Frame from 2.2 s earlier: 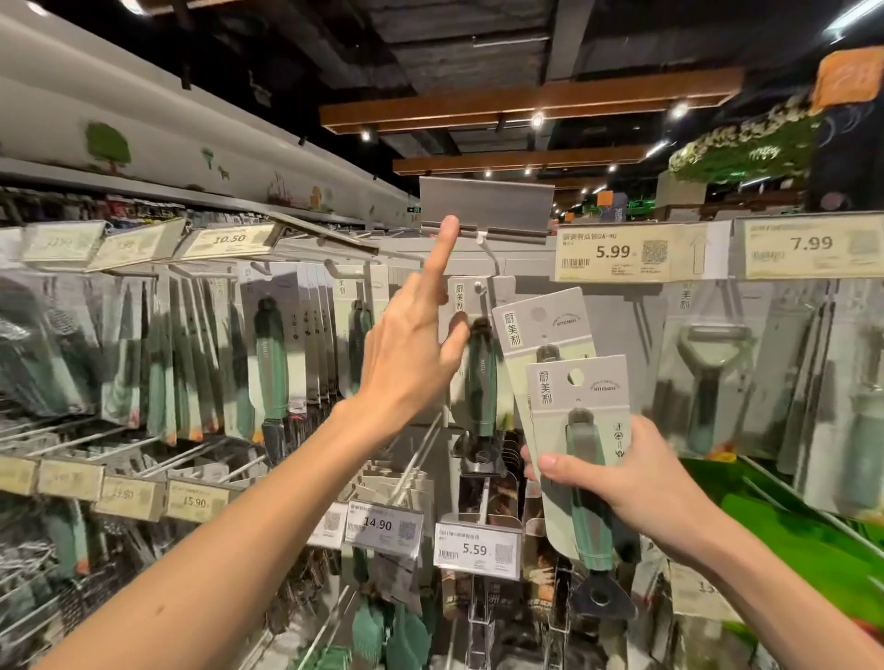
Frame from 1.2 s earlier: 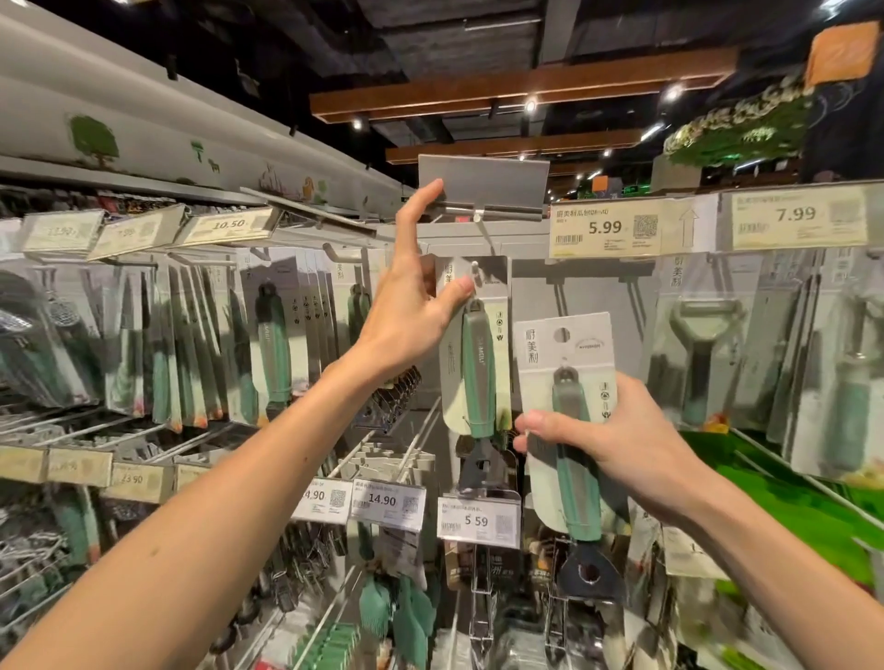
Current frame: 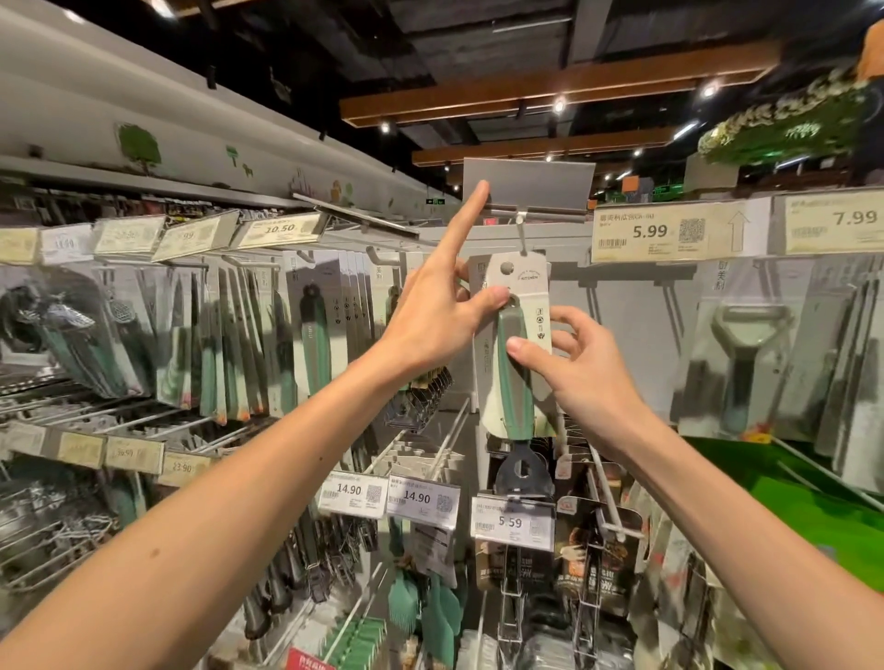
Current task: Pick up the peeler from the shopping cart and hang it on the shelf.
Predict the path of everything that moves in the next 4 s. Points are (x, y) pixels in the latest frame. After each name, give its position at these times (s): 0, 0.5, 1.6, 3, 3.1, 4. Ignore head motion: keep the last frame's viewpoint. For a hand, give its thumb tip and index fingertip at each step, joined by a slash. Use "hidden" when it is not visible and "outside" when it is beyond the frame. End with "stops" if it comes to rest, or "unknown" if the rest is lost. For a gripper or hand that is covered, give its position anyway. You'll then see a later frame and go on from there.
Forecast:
left hand: (501, 288)/(476, 178) (511, 294)/(473, 188) outside outside outside outside
right hand: (510, 342)/(523, 309) (504, 350)/(526, 290) outside outside outside outside

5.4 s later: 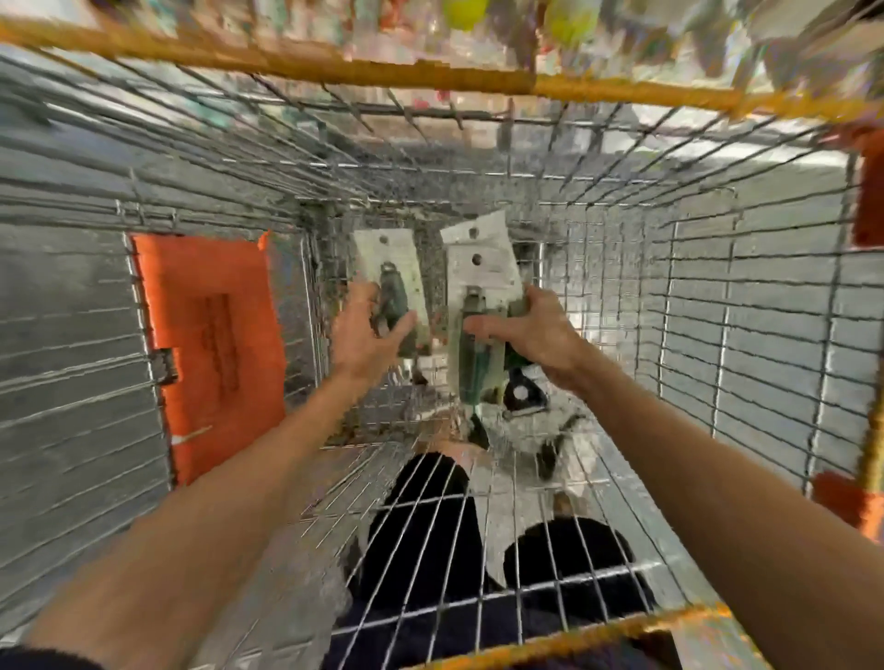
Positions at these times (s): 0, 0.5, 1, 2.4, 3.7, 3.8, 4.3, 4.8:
green-handled scraper-style peeler on card: (395, 301) outside hidden hidden hidden hidden hidden hidden
green-handled scraper-style peeler on card: (475, 345) outside hidden hidden hidden hidden hidden hidden
green-handled scraper-style peeler on card: (508, 311) outside hidden hidden hidden hidden hidden hidden
left hand: (416, 311)/(381, 296) outside unknown
right hand: (468, 333)/(479, 308) outside unknown

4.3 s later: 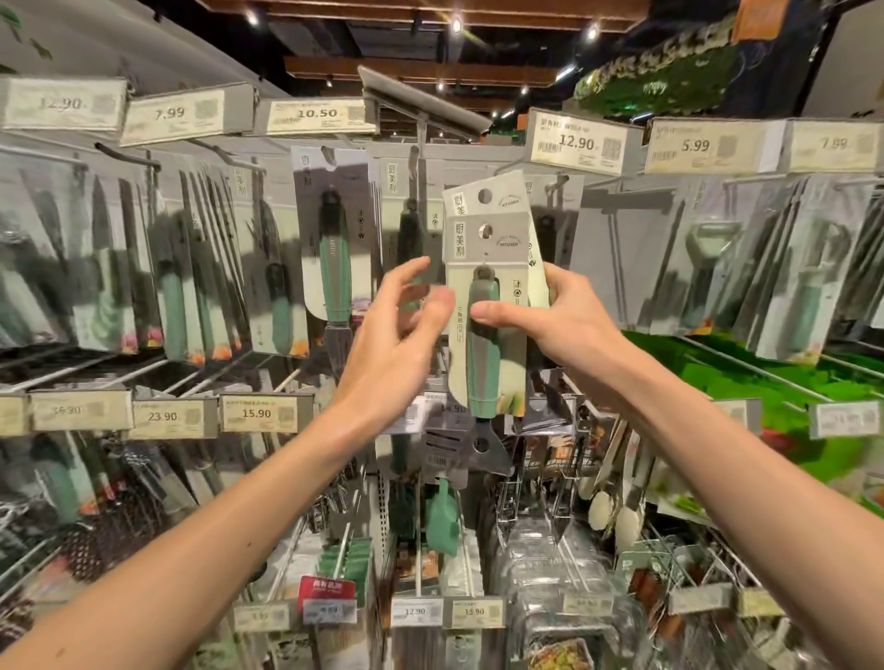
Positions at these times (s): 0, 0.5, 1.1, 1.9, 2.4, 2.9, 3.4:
green-handled scraper-style peeler on card: (485, 338) (423, 372) (405, 265) (418, 259) hidden hidden hidden
green-handled scraper-style peeler on card: (525, 283) (497, 328) (511, 301) (524, 317) (439, 292) (414, 271) (417, 265)
left hand: (461, 286)/(432, 245) (454, 354)/(422, 272) (433, 237)/(403, 166) (452, 273)/(408, 208) (431, 246)/(401, 168) (411, 208)/(399, 169) (413, 234)/(405, 231)
right hand: (472, 313)/(482, 271) (473, 306)/(468, 297) (488, 262)/(489, 252) (503, 288)/(499, 274) (436, 299)/(458, 214) (409, 276)/(428, 217) (417, 291)/(432, 247)

